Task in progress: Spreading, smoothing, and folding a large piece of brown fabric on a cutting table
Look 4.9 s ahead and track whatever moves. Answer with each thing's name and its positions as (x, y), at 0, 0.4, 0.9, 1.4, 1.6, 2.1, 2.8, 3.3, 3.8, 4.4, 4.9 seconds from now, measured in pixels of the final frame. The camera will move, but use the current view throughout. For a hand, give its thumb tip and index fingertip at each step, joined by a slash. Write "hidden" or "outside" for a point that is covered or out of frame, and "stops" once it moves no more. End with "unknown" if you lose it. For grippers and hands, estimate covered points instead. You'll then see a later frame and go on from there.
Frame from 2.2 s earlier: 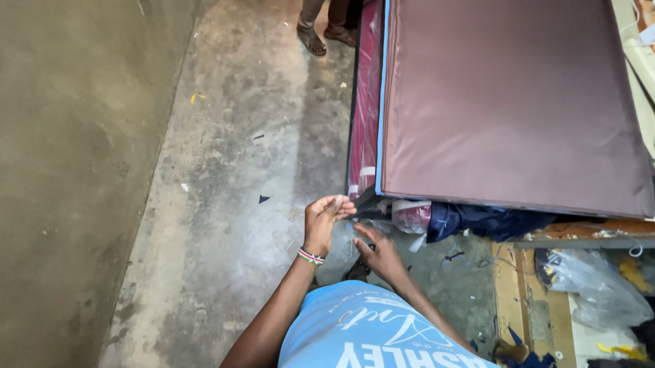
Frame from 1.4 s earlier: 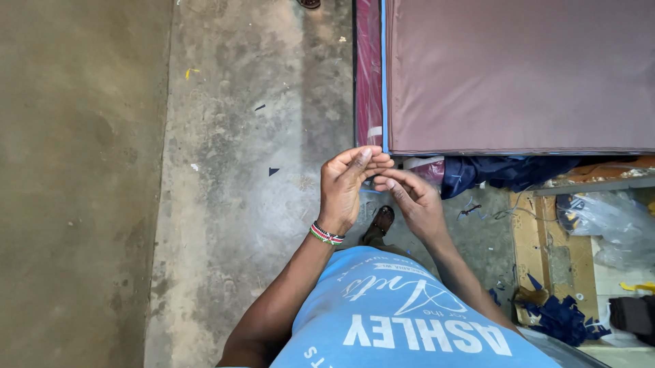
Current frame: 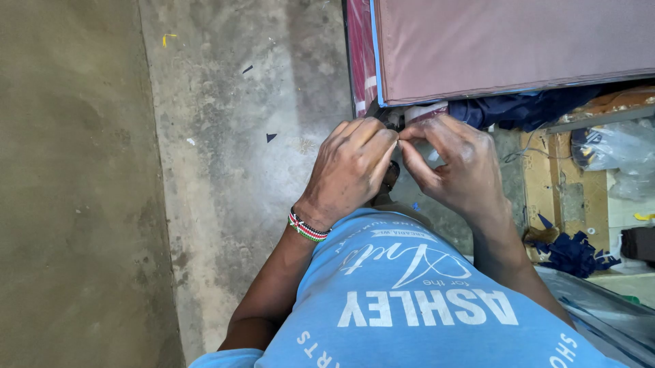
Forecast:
left hand: (394, 142)/(391, 145) (389, 157)/(385, 159) (378, 170)/(377, 168) (364, 186)/(365, 184) (357, 192)/(364, 192) (361, 194)/(374, 193) (393, 203)/(403, 201) (379, 222)/(388, 224) (294, 238)/(299, 240) (217, 202)/(222, 214) (251, 224)/(262, 231)
right hand: (398, 139)/(401, 139) (394, 152)/(402, 153) (383, 160)/(388, 167) (372, 175)/(373, 186) (367, 188)/(373, 193) (376, 187)/(379, 179) (405, 195)/(409, 197) (392, 215)/(396, 217) (331, 218)/(338, 224) (330, 204)/(327, 198) (335, 210)/(333, 208)

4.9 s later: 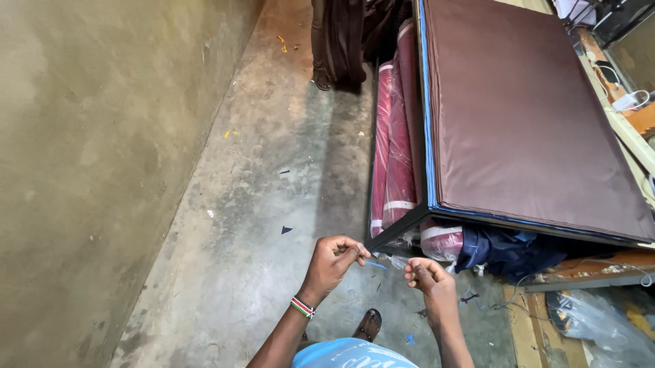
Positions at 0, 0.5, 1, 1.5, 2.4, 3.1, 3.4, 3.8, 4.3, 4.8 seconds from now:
large brown fabric sheet: (353, 39) (353, 39) (339, 54) (356, 157) (330, 197) (372, 163) (395, 172) (403, 175) (352, 157) (387, 166)
left hand: (360, 245)/(366, 254) (331, 243)/(337, 251) (291, 140)/(293, 137) (351, 224)/(351, 228) (285, 229)/(282, 223) (372, 259)/(357, 251) (380, 207)/(385, 207) (197, 216)/(199, 216) (373, 219)/(368, 213) (335, 211)/(331, 211)
right hand: (414, 262)/(408, 262) (388, 256)/(381, 258) (499, 150)/(467, 140) (373, 214)/(371, 205) (369, 262)/(375, 256) (378, 251)/(381, 267) (398, 244)/(399, 263) (551, 279)/(553, 290) (375, 263)/(370, 256) (427, 256)/(418, 254)

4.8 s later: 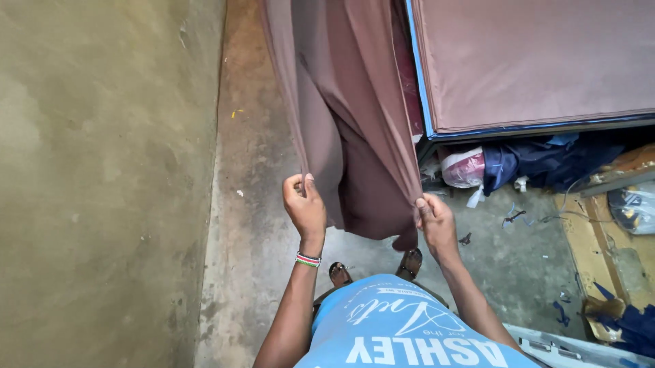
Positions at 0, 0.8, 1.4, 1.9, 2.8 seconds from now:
large brown fabric sheet: (353, 118) (376, 112) (360, 102) (347, 108) (341, 87)
left hand: (311, 178)/(307, 179) (359, 143)/(357, 140) (349, 150)/(350, 149) (240, 160)/(243, 165) (356, 167)/(356, 161)
right hand: (417, 201)/(408, 200) (407, 184)/(403, 185) (396, 176)/(398, 177) (486, 153)/(488, 152) (367, 168)/(367, 162)

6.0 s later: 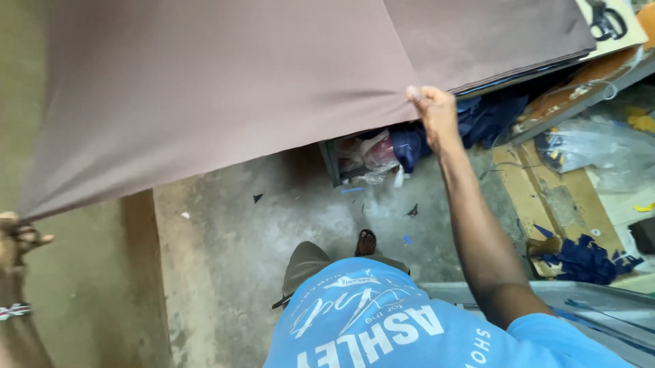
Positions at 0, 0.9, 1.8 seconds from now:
large brown fabric sheet: (230, 82) (377, 1) (413, 8)
left hand: (50, 215)/(37, 224) (268, 90)/(276, 96) (303, 107)/(305, 110)
right hand: (407, 90)/(415, 104) (552, 5)/(554, 12) (581, 22)/(588, 18)

